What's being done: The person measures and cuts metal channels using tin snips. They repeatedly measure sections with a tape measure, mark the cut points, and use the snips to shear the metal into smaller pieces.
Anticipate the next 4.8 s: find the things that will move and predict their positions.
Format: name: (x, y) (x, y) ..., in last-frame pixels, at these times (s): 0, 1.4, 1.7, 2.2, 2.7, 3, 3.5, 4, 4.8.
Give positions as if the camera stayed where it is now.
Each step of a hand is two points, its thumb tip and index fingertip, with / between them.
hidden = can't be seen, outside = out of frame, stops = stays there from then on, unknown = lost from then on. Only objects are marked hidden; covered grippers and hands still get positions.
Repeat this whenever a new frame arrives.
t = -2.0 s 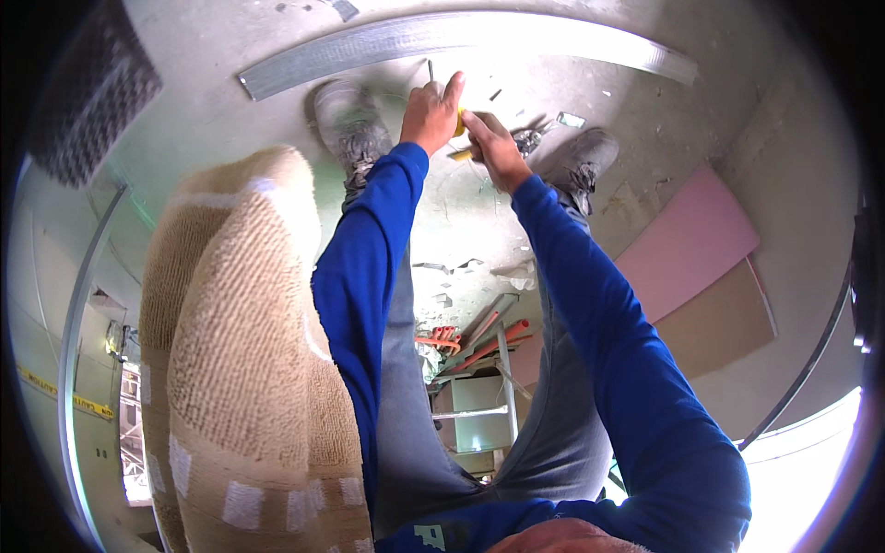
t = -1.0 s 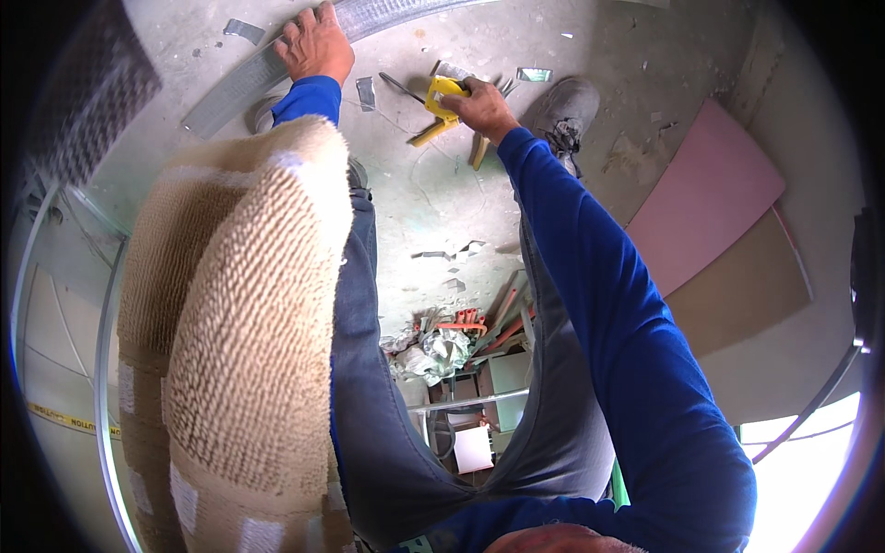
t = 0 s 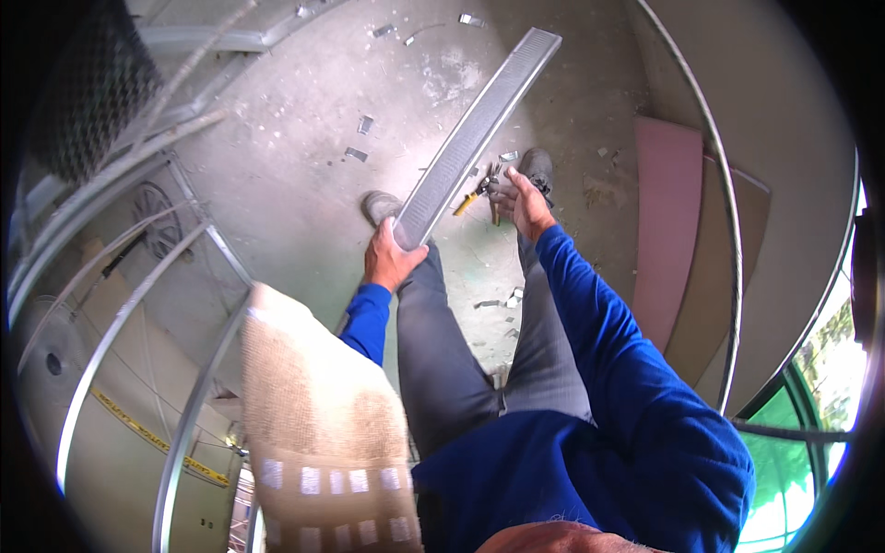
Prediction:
long silver metal channel: (449, 166) (350, 221) (323, 158) (322, 75) (209, 98) (281, 103) (436, 271) (456, 319) (546, 285)
yellow-handled tin snips: (488, 187) (487, 203) (495, 286) (531, 232) (593, 173) (661, 267) (584, 316) (614, 336) (611, 366)
left hand: (425, 246)/(395, 220) (357, 338)/(326, 317) (344, 295)/(304, 280) (350, 273)/(298, 251) (337, 339)/(279, 278) (390, 344)/(299, 285) (427, 381)/(329, 310) (436, 423)/(347, 348) (564, 400)/(466, 315)
right hand: (511, 168)/(502, 174) (499, 213)/(499, 213) (515, 291)/(511, 289) (504, 314)/(526, 198) (575, 280)/(569, 130) (635, 326)/(651, 232) (589, 348)/(592, 273) (598, 366)/(603, 293) (602, 387)/(607, 305)

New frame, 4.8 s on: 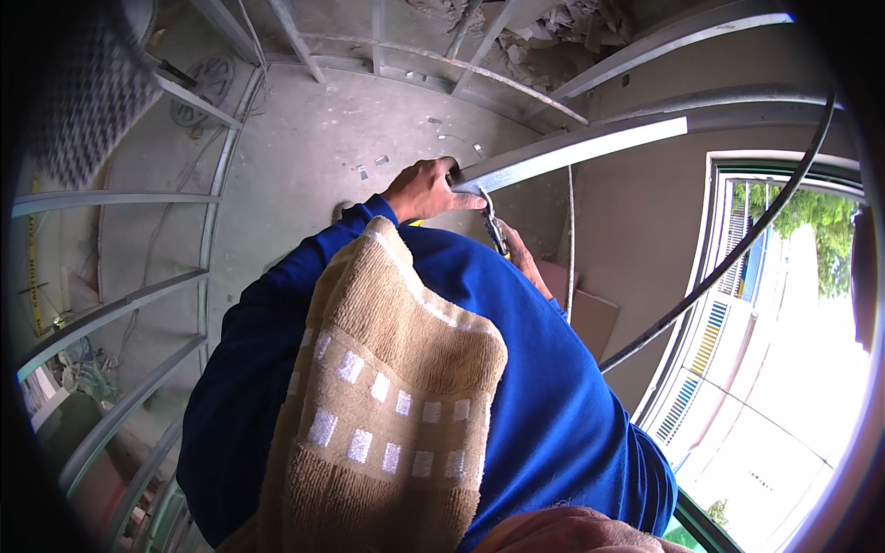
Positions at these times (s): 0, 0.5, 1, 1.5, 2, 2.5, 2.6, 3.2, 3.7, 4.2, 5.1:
long silver metal channel: (484, 174) (474, 163) (466, 159) (466, 161) (468, 162) (470, 163) (469, 163) (469, 163) (470, 168) (473, 162) (480, 175)
yellow-handled tin snips: (494, 225) (488, 220) (480, 213) stops
left hand: (479, 205)/(452, 178) (474, 193)/(447, 146) (465, 188)/(437, 146) (465, 191)/(436, 152) unknown
right hand: (483, 258)/(494, 218) (475, 247)/(491, 207) (473, 245)/(485, 204) (470, 244)/(481, 207) (470, 243)/(481, 207) (469, 242)/(482, 206) (469, 243)/(482, 206) (467, 243)/(480, 208) (465, 240)/(476, 211) (468, 242)/(482, 233) (469, 250)/(472, 220)

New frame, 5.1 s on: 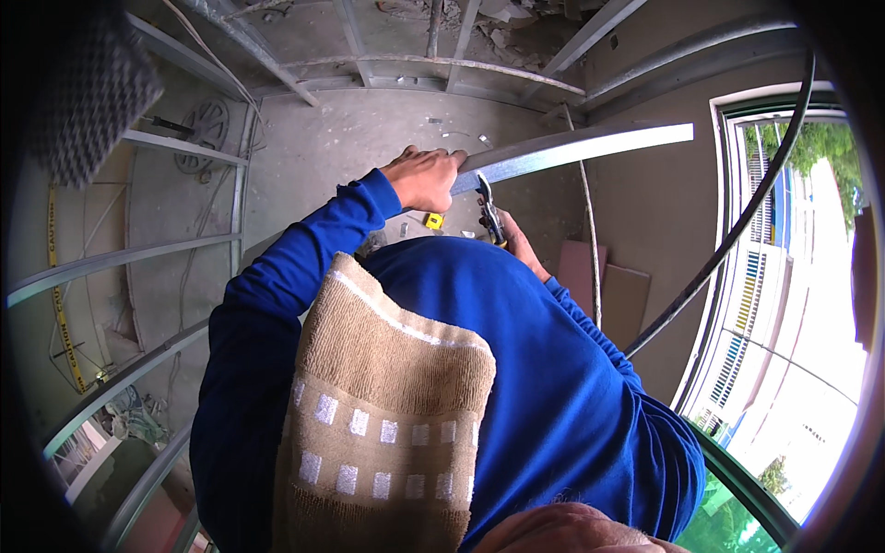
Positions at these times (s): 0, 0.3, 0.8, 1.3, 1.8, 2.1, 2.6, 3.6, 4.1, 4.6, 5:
long silver metal channel: (478, 170) (475, 171) (473, 169) (462, 174) (445, 147) (461, 161) (478, 204) (462, 221) stops
yellow-handled tin snips: (489, 212) (489, 212) (486, 212) (485, 214) (499, 200) (492, 202) (472, 161) stops
left hand: (434, 194)/(451, 165) (435, 191)/(449, 165) (439, 189)/(450, 163) (441, 210)/(450, 178) (431, 185)/(444, 169) (448, 202)/(452, 159) (452, 237)/(462, 167) (419, 261)/(446, 184) stops
right hand: (482, 247)/(482, 216) (481, 247)/(486, 224) (481, 244)/(494, 239) (481, 252)/(485, 210) (505, 244)/(505, 202) (498, 243)/(500, 199) (481, 222)/(478, 187) (445, 175)/(464, 149) stops

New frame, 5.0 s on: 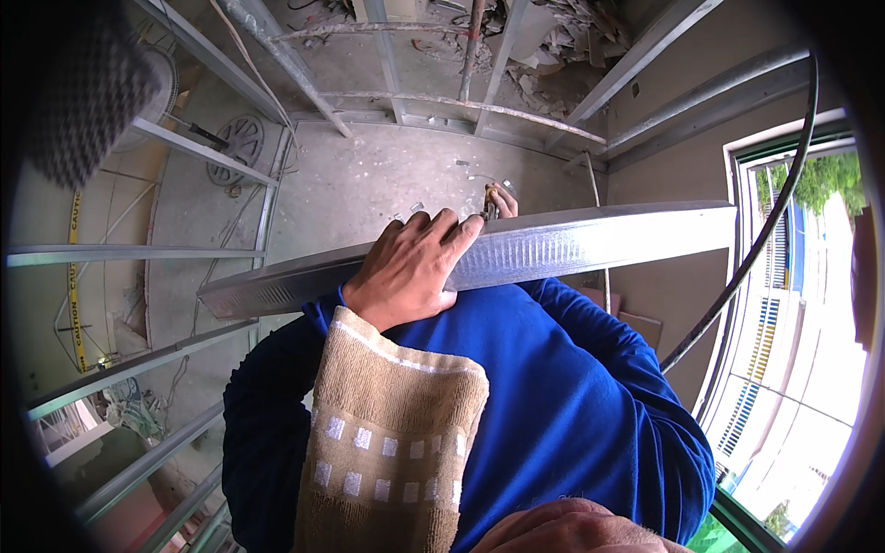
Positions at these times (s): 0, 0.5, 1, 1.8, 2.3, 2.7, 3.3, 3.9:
long silver metal channel: (484, 252) (484, 250) (472, 224) (430, 178) (432, 171) (436, 176) (442, 177) (439, 188)
yellow-handled tin snips: (489, 203) (489, 206) (480, 259) (462, 217) (460, 217) (469, 215) (472, 220) (480, 227)
right hand: (471, 216)/(491, 191) (473, 219)/(489, 193) (474, 252)/(475, 214) (476, 264)/(468, 256) (465, 260)/(467, 256) (471, 258)/(466, 255) (478, 260)/(483, 258) (485, 266)/(485, 262)

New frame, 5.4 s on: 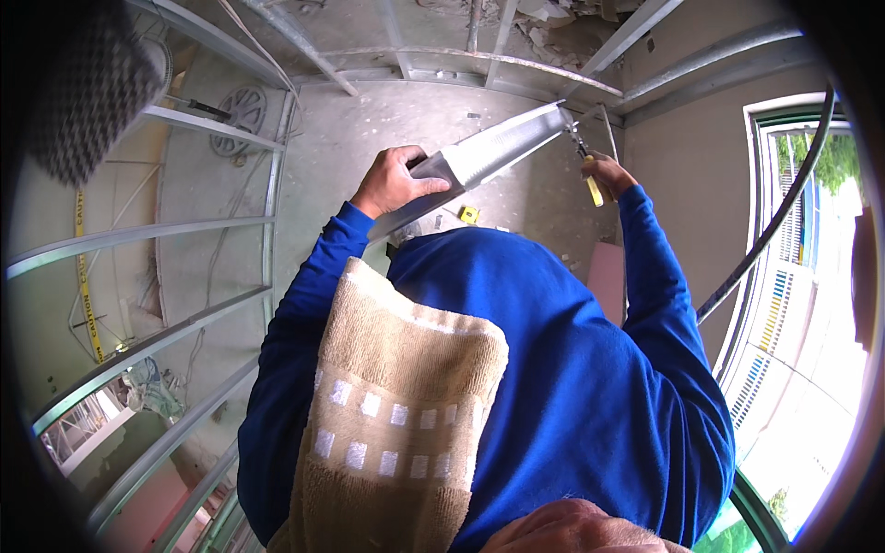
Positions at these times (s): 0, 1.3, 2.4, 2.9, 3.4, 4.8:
long silver metal channel: (454, 169) (450, 142) (461, 160) (477, 159) (480, 167) (485, 189)
yellow-handled tin snips: (584, 155) (522, 209) (493, 211) (509, 214) (516, 220) (518, 238)
left hand: (448, 185)/(424, 168) (446, 156)/(418, 145) (456, 176)/(451, 143) (471, 176)/(467, 134) (470, 184)/(470, 147) (476, 208)/(479, 174)
right hand: (582, 169)/(580, 164) (541, 251)/(525, 205) (501, 254)/(492, 212) (517, 255)/(510, 220) (529, 261)/(522, 236) (528, 274)/(519, 252)

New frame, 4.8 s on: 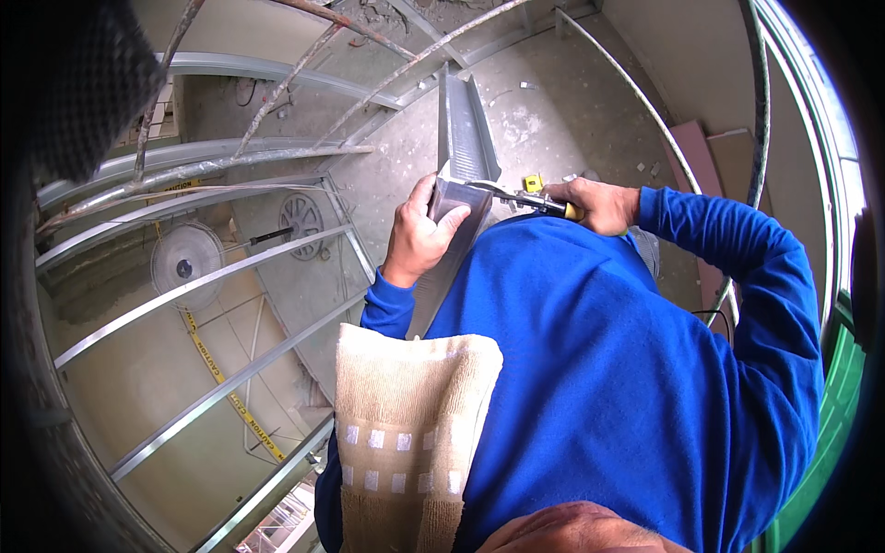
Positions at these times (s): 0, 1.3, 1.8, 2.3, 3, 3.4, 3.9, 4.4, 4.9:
long silver metal channel: (463, 187) (465, 187) (468, 184) (474, 183) (483, 193) (481, 187) (477, 182) (485, 181) (483, 176)
left hand: (466, 208)/(450, 178) (471, 206)/(452, 175) (473, 205)/(456, 173) (477, 205)/(462, 173) (486, 211)/(472, 180) (484, 209)/(473, 180) (481, 203)/(466, 173) (487, 205)/(477, 173) (489, 201)/(481, 170)
right hand: (563, 230)/(544, 213) (556, 236)/(539, 217) (554, 233)/(537, 218) (561, 233)/(542, 221) (571, 251)/(546, 237) (569, 244)/(552, 232) (570, 239)/(545, 227) (569, 241)/(545, 226) (556, 234)/(538, 219)

